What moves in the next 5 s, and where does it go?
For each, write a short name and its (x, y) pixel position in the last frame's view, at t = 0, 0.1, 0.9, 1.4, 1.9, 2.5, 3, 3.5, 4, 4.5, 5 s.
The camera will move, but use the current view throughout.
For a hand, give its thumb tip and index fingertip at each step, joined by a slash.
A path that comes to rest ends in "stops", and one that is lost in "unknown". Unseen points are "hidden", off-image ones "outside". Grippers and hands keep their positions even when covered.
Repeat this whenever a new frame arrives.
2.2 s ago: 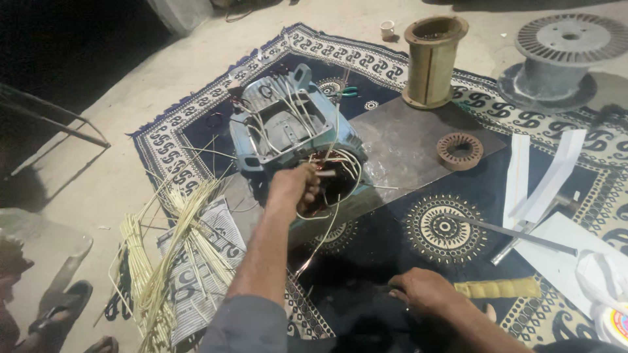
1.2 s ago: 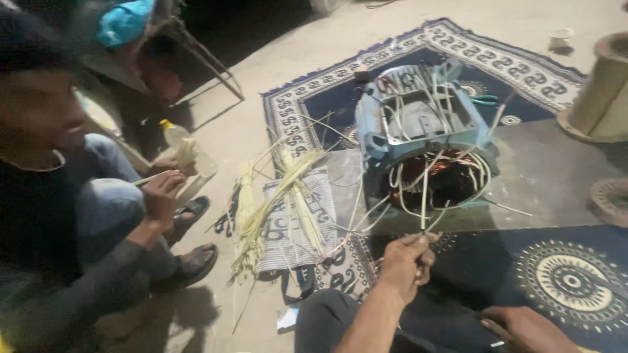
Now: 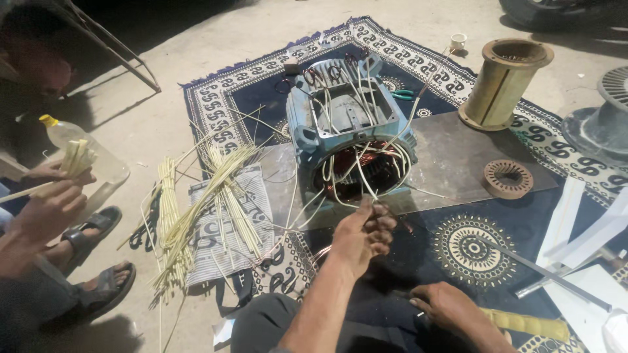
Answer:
metal scraping blade with yellow handle: (487, 319) (485, 316) (482, 316) (484, 317) (486, 319) (476, 317) (477, 315) (476, 314) (475, 318) (472, 284) (433, 208)
white-sleeved copper lead wire: (373, 196) (373, 194) (366, 213) (361, 216) (357, 214) (347, 216) (353, 221) (376, 203) (380, 208) (385, 206) (388, 190)
left hand: (365, 197)/(383, 214) (378, 196)/(393, 208) (389, 246)/(390, 244) (376, 255)/(377, 246) (379, 234)/(371, 244) (352, 221)/(360, 224) (359, 249)/(368, 254) (364, 211)/(373, 219) (369, 191)/(379, 194) (372, 189)/(379, 195) (373, 185)/(382, 182)
right hand: (412, 301)/(411, 294) (412, 302)/(414, 296) (411, 301)/(413, 296) (412, 304)/(413, 298) (413, 300)/(410, 291) (415, 307)/(411, 295) (410, 299)/(408, 292) (418, 297)/(411, 283) (425, 310)/(411, 289) (429, 256)/(429, 245) (382, 211)/(387, 201)

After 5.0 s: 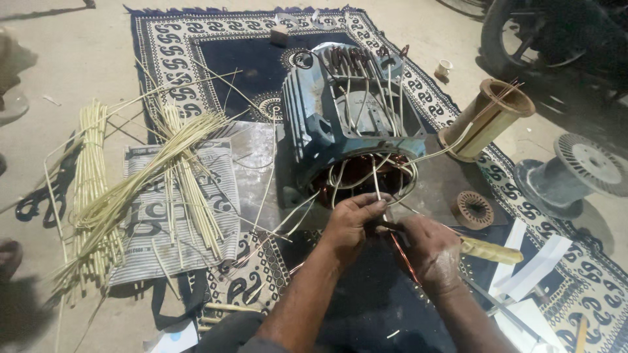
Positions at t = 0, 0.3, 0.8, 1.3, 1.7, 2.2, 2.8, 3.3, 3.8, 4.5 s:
metal scraping blade with yellow handle: (449, 243) (459, 256) (473, 280) (470, 254) (503, 298) (491, 215) (448, 308) (414, 267) (425, 286) (449, 308)
white-sleeved copper lead wire: (381, 206) (380, 217) (380, 219) (385, 222) (384, 222) (387, 218) (383, 219) (388, 217) (386, 220) (399, 208)
left hand: (381, 202)/(388, 199) (380, 206)/(388, 201) (379, 205)/(386, 201) (385, 208)/(391, 203) (385, 209)/(389, 205) (390, 209)/(394, 206) (382, 208)/(389, 201) (388, 207)/(395, 199) (385, 210)/(392, 201) (404, 223)/(408, 203)
right hand: (389, 234)/(399, 225) (390, 257)/(404, 261) (398, 266)/(425, 256) (395, 257)/(412, 264) (419, 292)/(448, 290) (404, 240)/(413, 240) (406, 277)/(428, 274) (395, 242)/(394, 245) (405, 273)/(412, 278) (464, 295)/(441, 291)

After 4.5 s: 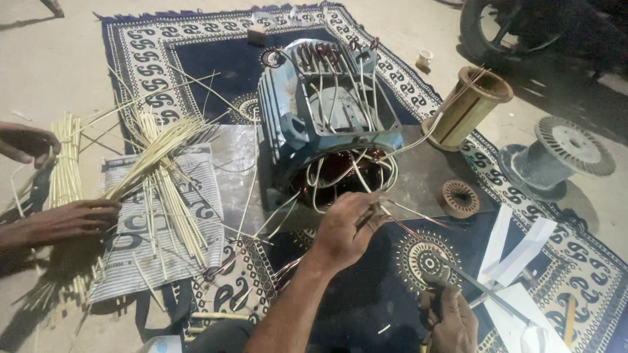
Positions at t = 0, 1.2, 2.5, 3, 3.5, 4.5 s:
metal scraping blade with yellow handle: (437, 299) (424, 248) (413, 281) (377, 274) (408, 294) (395, 292)
white-sleeved copper lead wire: (377, 203) (374, 215) (371, 221) (376, 222) (375, 221) (378, 226)
left hand: (383, 218)/(385, 197) (373, 225)/(376, 212) (370, 229)/(374, 219) stops
right hand: (450, 285)/(429, 283) (409, 243)/(413, 225) (453, 237)/(437, 238) (387, 224)/(380, 230) (413, 250)/(411, 234) (401, 229)/(395, 236)

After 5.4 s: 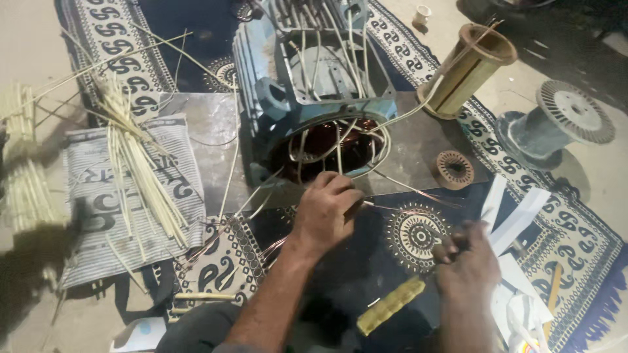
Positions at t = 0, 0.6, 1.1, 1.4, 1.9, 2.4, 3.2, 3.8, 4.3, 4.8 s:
metal scraping blade with yellow handle: (430, 275) (383, 269) (428, 272) (418, 266) (414, 270) (376, 190) (398, 189) (367, 181) (418, 191) (424, 198)
white-sleeved copper lead wire: (360, 201) (369, 202) (365, 203) (366, 202) (367, 197) (363, 194) (360, 186) (351, 182) (353, 183) (357, 188)
left hand: (356, 209)/(361, 194) (357, 210)/(362, 196) (365, 209)/(365, 196) (367, 212)/(366, 194) (369, 202)/(366, 192) (366, 197)/(360, 188) (359, 190)/(356, 187) (351, 184)/(353, 186) (351, 187)/(349, 191) (353, 194)/(349, 193)
right hand: (484, 218)/(466, 221) (397, 204)/(386, 209) (443, 247)/(438, 242) (407, 261)/(408, 255) (433, 246)/(408, 237) (377, 197)/(377, 195) (395, 178)/(392, 179) (364, 189)/(359, 185) (410, 176)/(413, 153) (436, 164)/(421, 170)

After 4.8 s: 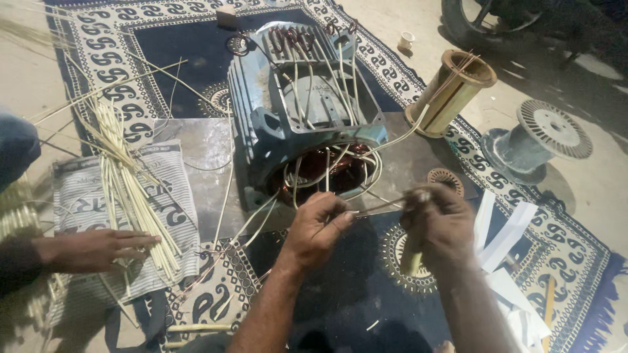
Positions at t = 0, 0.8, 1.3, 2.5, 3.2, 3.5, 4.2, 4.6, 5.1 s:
metal scraping blade with yellow handle: (417, 221) (397, 211) (420, 273) (400, 205) (358, 229) (413, 271) (382, 247) (427, 286) (395, 274)
white-sleeved copper lead wire: (351, 212) (355, 216) (353, 217) (343, 215) (327, 221) (342, 225) (338, 231) (341, 232) (347, 232)
left hand: (348, 218)/(343, 217) (355, 221)/(348, 218) (352, 224)/(354, 214) (346, 205)/(343, 209) (331, 211)/(345, 194) (347, 217)/(354, 199) (343, 220)/(354, 202) (346, 222)/(355, 202) (352, 223)/(361, 202)
right hand: (426, 187)/(413, 193) (397, 212)/(392, 220) (418, 260)/(414, 247) (396, 217)/(393, 213) (340, 238)/(345, 228) (370, 283)/(380, 282) (348, 258)/(359, 257) (373, 286)/(400, 278) (367, 282)/(372, 280)

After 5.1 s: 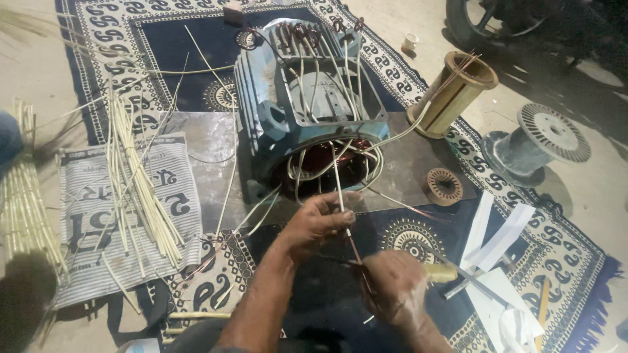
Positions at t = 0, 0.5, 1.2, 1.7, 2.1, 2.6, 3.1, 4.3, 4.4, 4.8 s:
metal scraping blade with yellow handle: (392, 268) (390, 266) (383, 235) (429, 317) (378, 248) (372, 243) (369, 237) (395, 257) (384, 244) (391, 266)
right hand: (365, 275)/(370, 272) (361, 258)/(379, 255) (352, 245)/(366, 236) (384, 304)/(405, 299) (336, 261)/(368, 237) (338, 247)/(360, 239) (347, 240)/(358, 235) (350, 264)/(381, 240) (351, 252)/(375, 237) (363, 269)/(371, 272)

